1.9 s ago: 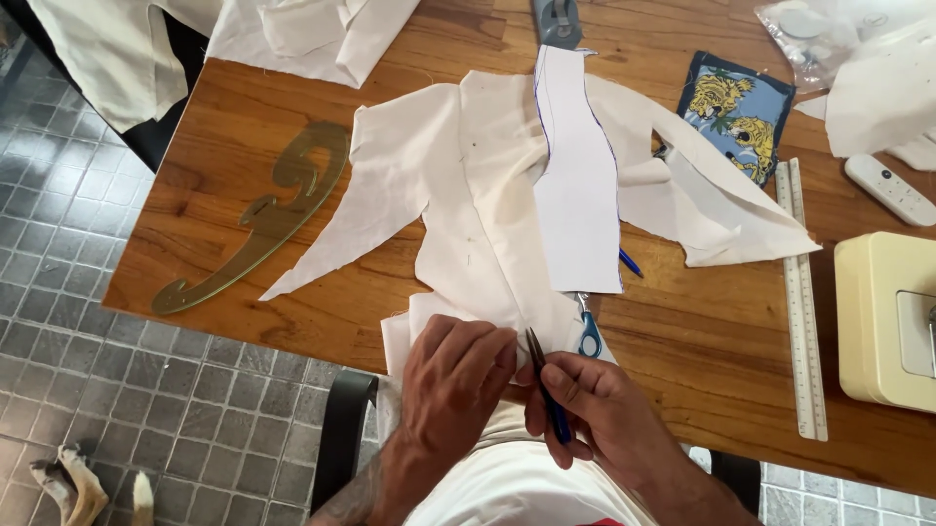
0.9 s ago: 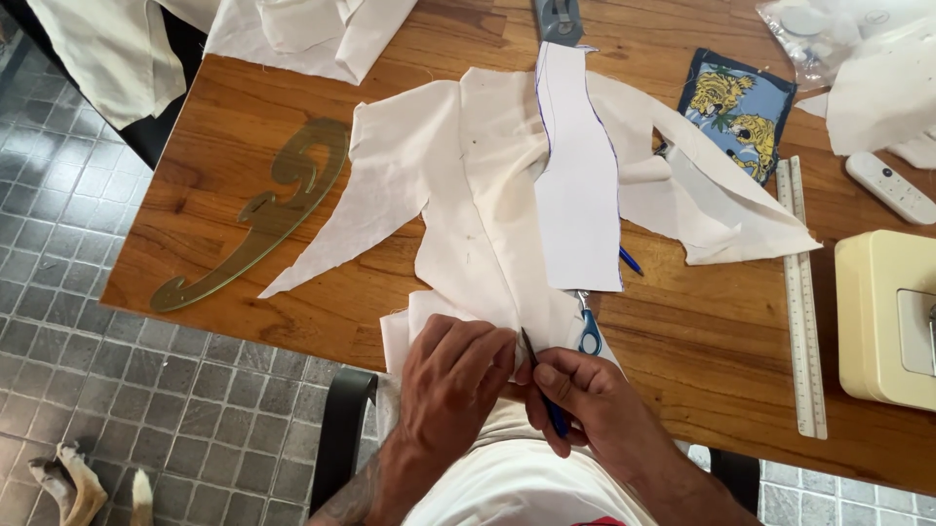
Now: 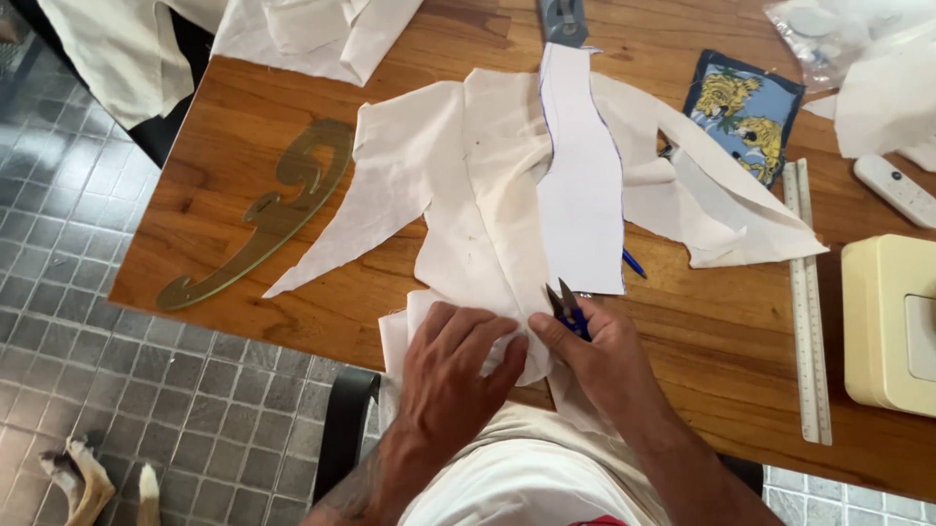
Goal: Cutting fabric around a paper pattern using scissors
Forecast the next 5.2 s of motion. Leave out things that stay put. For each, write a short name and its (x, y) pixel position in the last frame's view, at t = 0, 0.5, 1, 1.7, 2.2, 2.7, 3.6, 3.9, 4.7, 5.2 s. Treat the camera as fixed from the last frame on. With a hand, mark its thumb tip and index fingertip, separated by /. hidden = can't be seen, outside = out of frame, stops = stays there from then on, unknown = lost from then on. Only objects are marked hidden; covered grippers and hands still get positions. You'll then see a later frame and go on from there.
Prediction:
blue-handled thread snips: (570, 313) (579, 312) (612, 310) (564, 378) (563, 370) (561, 360) (554, 355) stops
right hand: (531, 319)/(533, 326) (544, 317)/(550, 319) (623, 318)/(584, 329) (562, 359)/(548, 386) (559, 355)/(544, 380) (559, 356)/(538, 368) (553, 357)/(536, 365) stops

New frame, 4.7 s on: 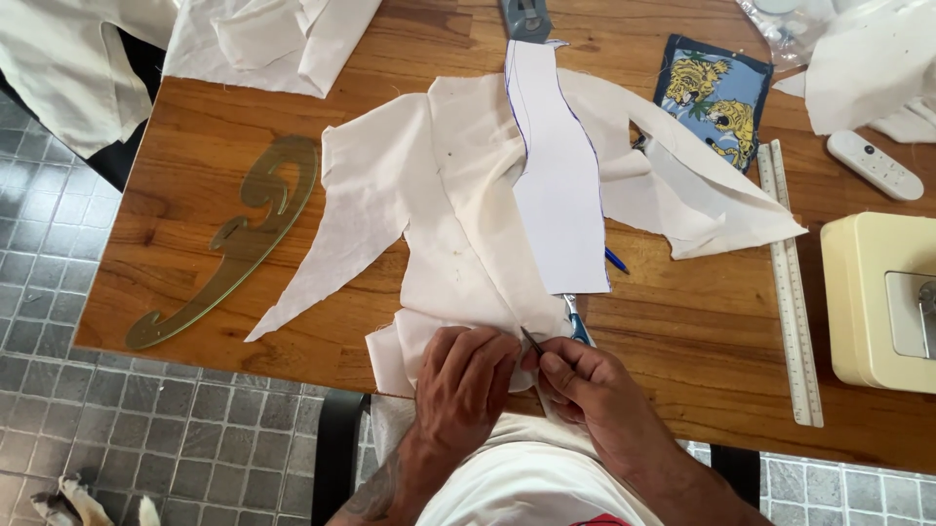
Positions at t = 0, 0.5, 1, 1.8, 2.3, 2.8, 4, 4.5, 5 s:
blue-handled thread snips: (543, 355) (541, 353) (540, 353) (539, 348) (535, 345) (533, 344) (568, 295) (571, 278) (569, 273)
left hand: (512, 350)/(513, 342) (512, 350)/(513, 342) (513, 350)/(512, 344) (507, 349)/(511, 344) (508, 349)/(512, 343) (509, 348)/(512, 342) (511, 343)/(497, 338) (491, 295)/(454, 280) (469, 290)/(431, 298)
right hand: (540, 360)/(526, 373) (541, 358)/(524, 371) (539, 357)/(533, 375) (542, 354)/(525, 364) (537, 353)/(527, 362) (536, 352)/(525, 364) (525, 304)/(563, 322) (534, 290)/(562, 300) (532, 286)/(553, 295)

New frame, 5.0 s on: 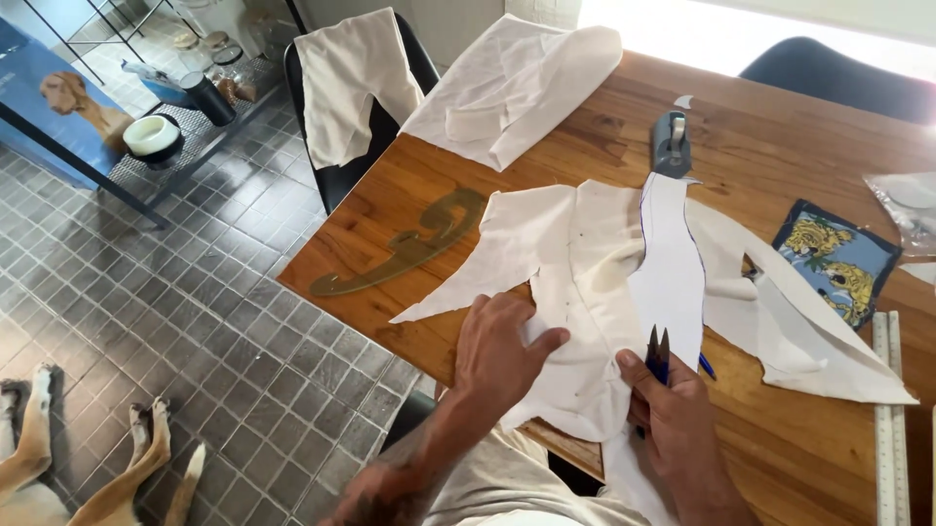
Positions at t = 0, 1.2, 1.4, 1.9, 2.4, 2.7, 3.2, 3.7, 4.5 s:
blue-handled thread snips: (657, 358) (669, 359) (666, 365) (660, 394) (618, 413) stops
left hand: (569, 336)/(535, 334) (600, 354)/(587, 358) (599, 358)/(597, 344) (593, 357)/(544, 358) (593, 361)/(592, 358) (592, 361)/(592, 360) stops
right hand: (620, 358)/(636, 373) (628, 356)/(643, 367) (624, 361)/(643, 370) (668, 399)/(635, 389) (620, 393)/(587, 412) (623, 396)/(594, 412) stops

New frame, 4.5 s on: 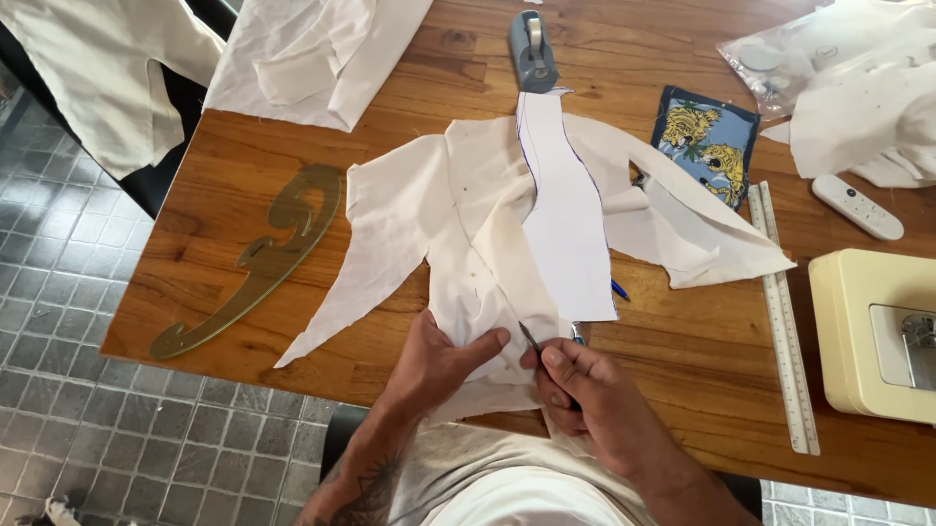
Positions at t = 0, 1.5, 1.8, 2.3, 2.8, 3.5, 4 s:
blue-handled thread snips: (546, 361) (537, 353) (536, 352) (536, 351) (536, 351) (562, 296) (580, 289)
left hand: (507, 333)/(508, 329) (506, 335)/(507, 329) (506, 335)/(505, 334) (506, 334)/(507, 330) (506, 334)/(506, 328) (520, 331)/(496, 320) (521, 311)/(504, 315)
right hand: (547, 353)/(527, 370) (540, 353)/(521, 368) (542, 350)/(520, 367) (540, 350)/(519, 366) (539, 354)/(520, 367) (525, 307)/(538, 315) (545, 294)/(552, 307)

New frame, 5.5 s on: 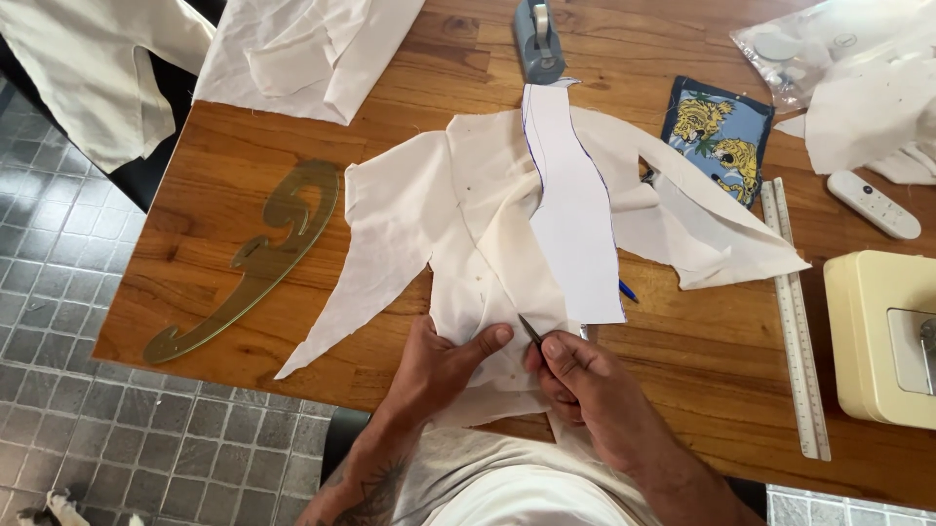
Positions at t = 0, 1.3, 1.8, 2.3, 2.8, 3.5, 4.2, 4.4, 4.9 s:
blue-handled thread snips: (538, 342) (591, 304) (592, 299) (599, 285) (568, 331) (544, 348) (543, 342) stops
white paper pattern piece: (573, 205) (598, 205) stops
left hand: (509, 331)/(502, 332) (530, 325)/(509, 301) (536, 302)/(505, 293) (527, 303)/(499, 295) (510, 306)/(495, 303) (507, 307)/(496, 306) (529, 338)/(502, 300) stops
right hand: (545, 341)/(531, 373) (553, 313)/(561, 323) (558, 305)/(565, 318) (551, 288)/(563, 301) (586, 333)/(547, 350) (555, 339)/(537, 382) (550, 338)/(542, 378) stops

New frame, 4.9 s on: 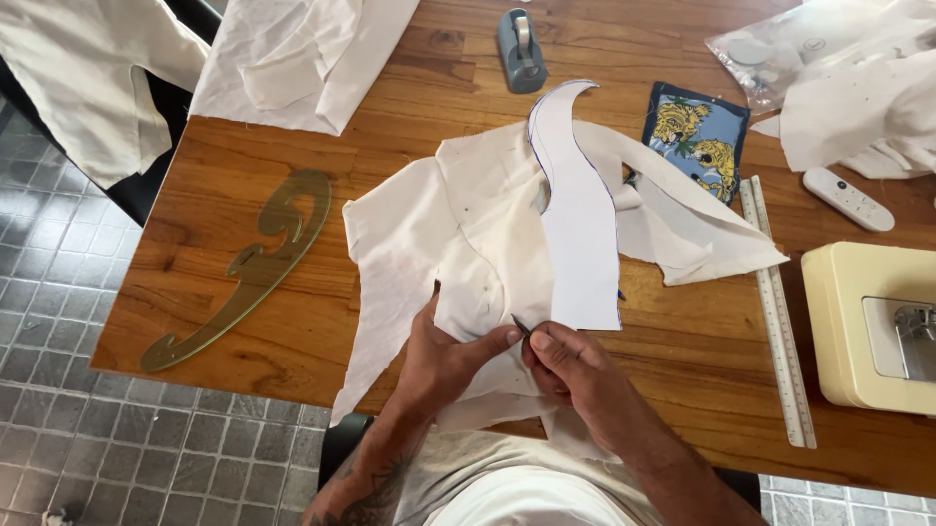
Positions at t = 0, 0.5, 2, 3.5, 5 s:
blue-handled thread snips: (528, 335) (529, 334) (578, 286) (598, 287) (538, 336)
left hand: (519, 333)/(497, 302) (519, 333)/(497, 300) (524, 299)/(495, 291) (508, 314)/(436, 278) (507, 312)/(431, 279)
right hand: (534, 336)/(532, 375) (540, 335)/(533, 372) (539, 293)/(551, 302) (607, 311)/(568, 319) (547, 334)/(534, 373)

